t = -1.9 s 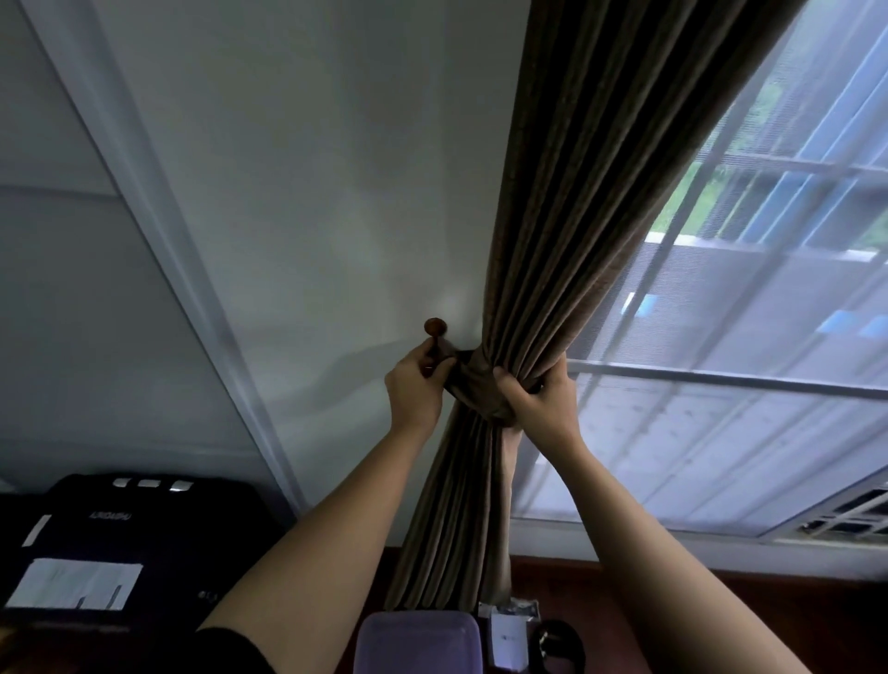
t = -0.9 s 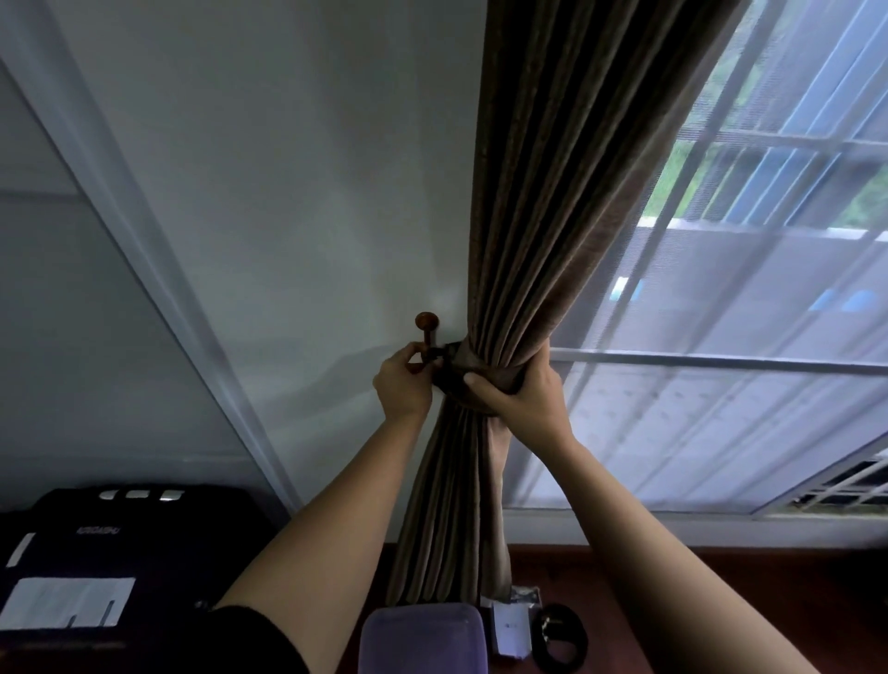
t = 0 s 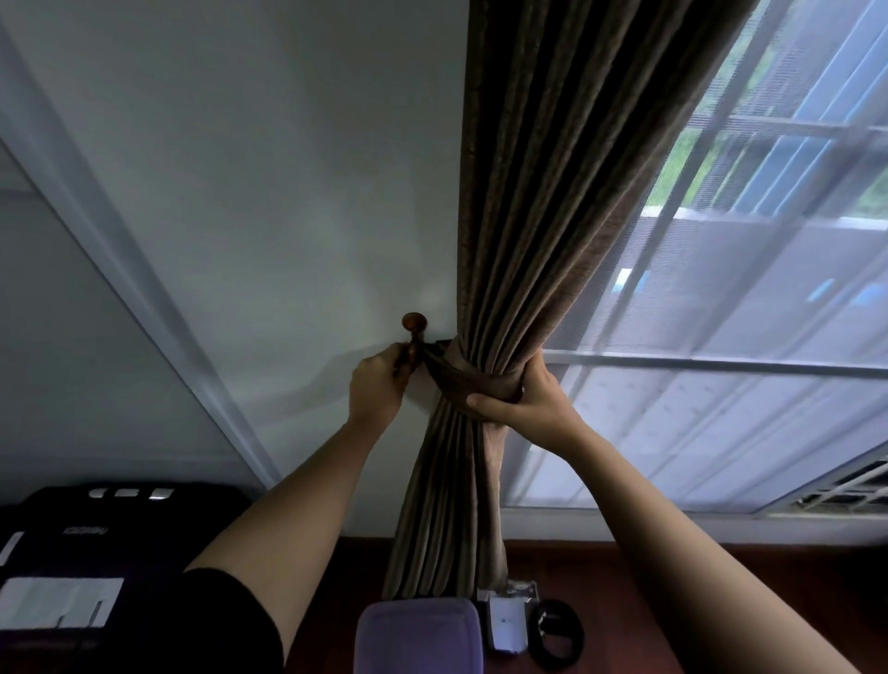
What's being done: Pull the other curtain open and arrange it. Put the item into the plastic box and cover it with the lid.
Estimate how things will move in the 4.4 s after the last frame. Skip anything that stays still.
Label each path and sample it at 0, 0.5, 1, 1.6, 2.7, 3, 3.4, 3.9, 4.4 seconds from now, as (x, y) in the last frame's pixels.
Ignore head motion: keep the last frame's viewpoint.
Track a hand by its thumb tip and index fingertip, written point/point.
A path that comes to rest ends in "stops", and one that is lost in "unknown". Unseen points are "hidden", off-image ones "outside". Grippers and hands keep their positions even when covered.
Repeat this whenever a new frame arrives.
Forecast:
brown pleated curtain: (516, 264) (513, 275) (478, 286) (501, 287) (448, 567) stops
brown fabric curtain tieback: (470, 382) (467, 401) (467, 401) (467, 401) hidden hidden hidden hidden hidden
purple plastic box: (419, 642) (419, 642) (419, 642) (419, 642) (419, 642) (419, 642) (419, 642) (410, 667) outside
purple plastic lid: (419, 639) (419, 639) (419, 639) (419, 639) (419, 639) (419, 639) (419, 639) (409, 662) outside
left hand: (409, 353)/(410, 362) (442, 441)/(452, 414) (411, 429)/(411, 395) (432, 442)/(432, 441) outside/(412, 652) (403, 669)/(378, 655) (376, 648)/(351, 639) (361, 666)/(344, 666) outside
right hand: (471, 402)/(503, 334) (461, 447)/(470, 406) (446, 441)/(451, 417) (463, 463)/(482, 418) (524, 651)/(533, 608) (485, 659)/(495, 620) (464, 648)/(479, 614) (469, 663)/(482, 632) outside

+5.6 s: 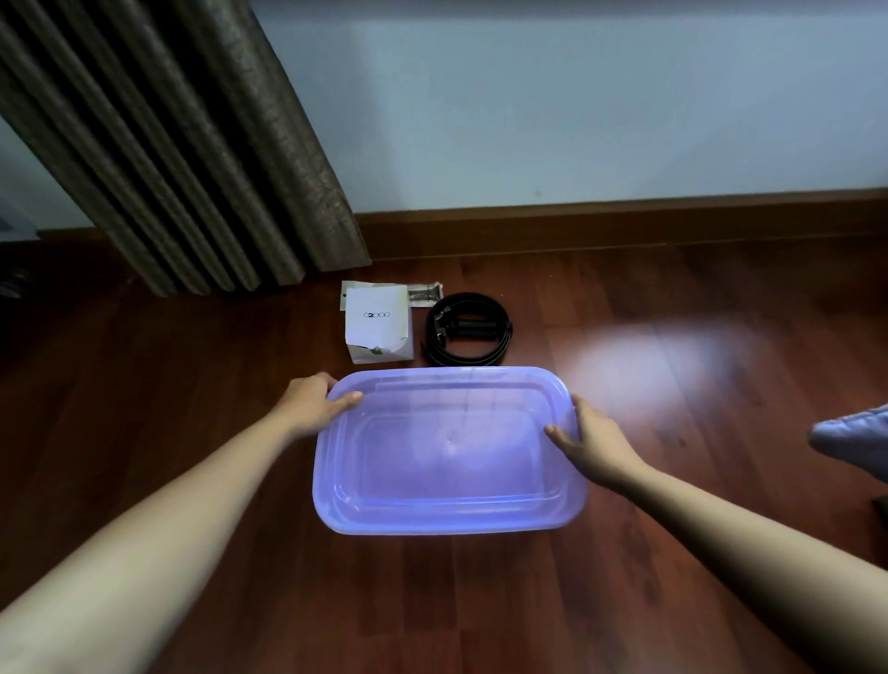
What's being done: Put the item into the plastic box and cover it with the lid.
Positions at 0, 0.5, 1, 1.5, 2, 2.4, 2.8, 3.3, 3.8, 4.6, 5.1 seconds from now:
purple plastic lid: (448, 447) (449, 446) (451, 443) (513, 380) (628, 362) (606, 372) stops
small white cardboard box: (377, 321) (377, 321) (377, 321) (377, 321) (377, 321) (377, 321) (377, 321) (380, 318) (420, 335) (405, 421) (418, 406)
left hand: (361, 391)/(337, 397) (360, 392)/(331, 404) (341, 369)/(327, 397) (355, 315)/(355, 322) (464, 411)/(453, 361) (466, 410)/(452, 360) (456, 363)/(440, 336) (410, 336)/(386, 306) (431, 373)/(407, 318) (397, 444)/(429, 396) (447, 334)/(413, 330)
right hand: (548, 426)/(563, 400) (548, 424)/(566, 403) (550, 408)/(568, 404) (645, 362)/(643, 353) (704, 401)/(725, 409) (671, 396)/(697, 405) (558, 417)/(546, 366) (558, 420)/(540, 368) (560, 421)/(539, 368) (553, 410)/(540, 366) (561, 420)/(540, 367)

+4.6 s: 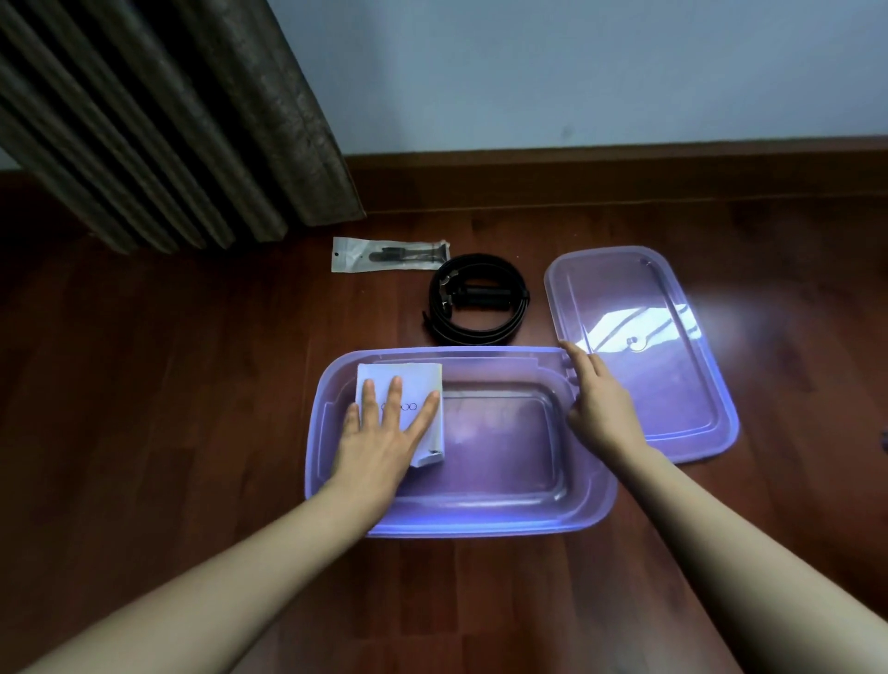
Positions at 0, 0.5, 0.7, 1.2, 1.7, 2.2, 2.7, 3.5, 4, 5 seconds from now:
coiled black belt: (477, 299) (477, 299) (478, 303) (486, 271) (507, 433) stops
small black cylinder: (483, 297) (483, 297) (483, 297) (483, 297) (483, 297) (483, 297) (484, 313) (519, 419) (508, 431) (508, 431)
clear packet with metal tool: (390, 254) (390, 254) (390, 254) (390, 254) (390, 254) (390, 254) (390, 254) (390, 254) (394, 255) (505, 301)
left hand: (393, 432)/(431, 378) (453, 304)/(414, 298) (460, 317)/(419, 306) (455, 283)/(447, 253) (488, 373)/(505, 362) (504, 359)/(503, 358) (475, 316)/(475, 294) (542, 395)/(521, 396) (413, 292)/(405, 253) (504, 337)/(511, 283)
right hand: (573, 395)/(560, 343) (582, 406)/(560, 345) (580, 403)/(561, 343) (577, 385)/(557, 342) (547, 380)/(555, 346) (541, 404)/(559, 346) (544, 401)/(560, 344) (544, 403)/(557, 345) (545, 404)/(559, 345) (561, 313)/(579, 281)

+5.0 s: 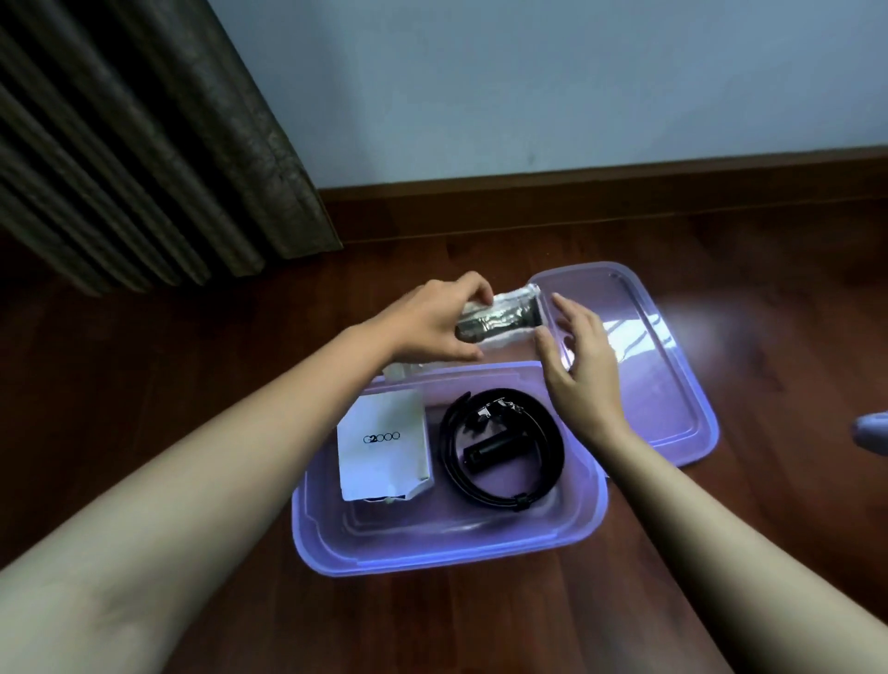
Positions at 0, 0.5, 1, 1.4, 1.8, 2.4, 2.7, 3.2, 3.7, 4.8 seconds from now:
purple plastic lid: (627, 361) (627, 361) (627, 361) (627, 361) (627, 361) (627, 361) (619, 361) (643, 305) (468, 393) (448, 454)
clear packet with metal tool: (483, 321) (524, 331) (526, 343) (498, 394) (494, 404) (503, 403) (503, 403) (491, 405) stops
left hand: (484, 356)/(488, 302) (476, 309)/(455, 301) (473, 330)/(462, 322) (442, 394)/(456, 392) (428, 393)/(448, 371) (483, 416)/(474, 398) (482, 416)/(474, 397) (465, 344)/(465, 351) (339, 379)/(345, 368) (302, 391)/(325, 424)
right hand: (538, 329)/(553, 298) (574, 335)/(568, 330) (564, 340)/(558, 336) (515, 401)/(536, 384) (518, 420)/(528, 402) (648, 411)/(696, 438) (646, 442)/(669, 462) (711, 378)/(729, 375) (609, 398)/(602, 377) (555, 369)/(551, 394)

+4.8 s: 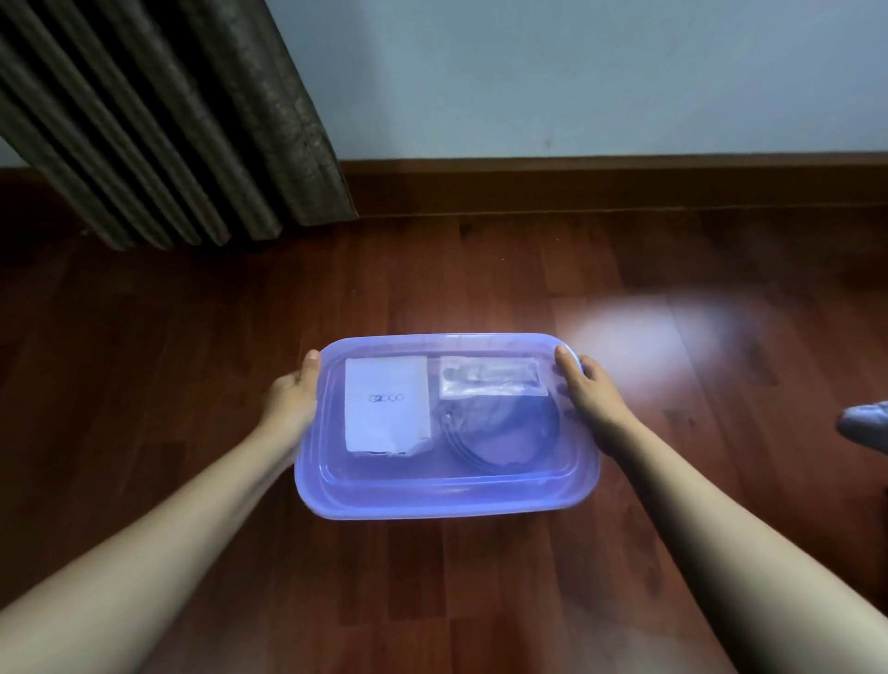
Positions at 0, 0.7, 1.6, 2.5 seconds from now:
purple plastic box: (447, 432) (449, 434) (2, 365) outside
purple plastic lid: (447, 422) (445, 425) outside outside
left hand: (312, 350)/(332, 385) (328, 416)/(323, 470) outside outside
right hand: (555, 345)/(550, 372) (563, 409)/(561, 429) (95, 299)/(161, 320) (46, 311)/(101, 319)

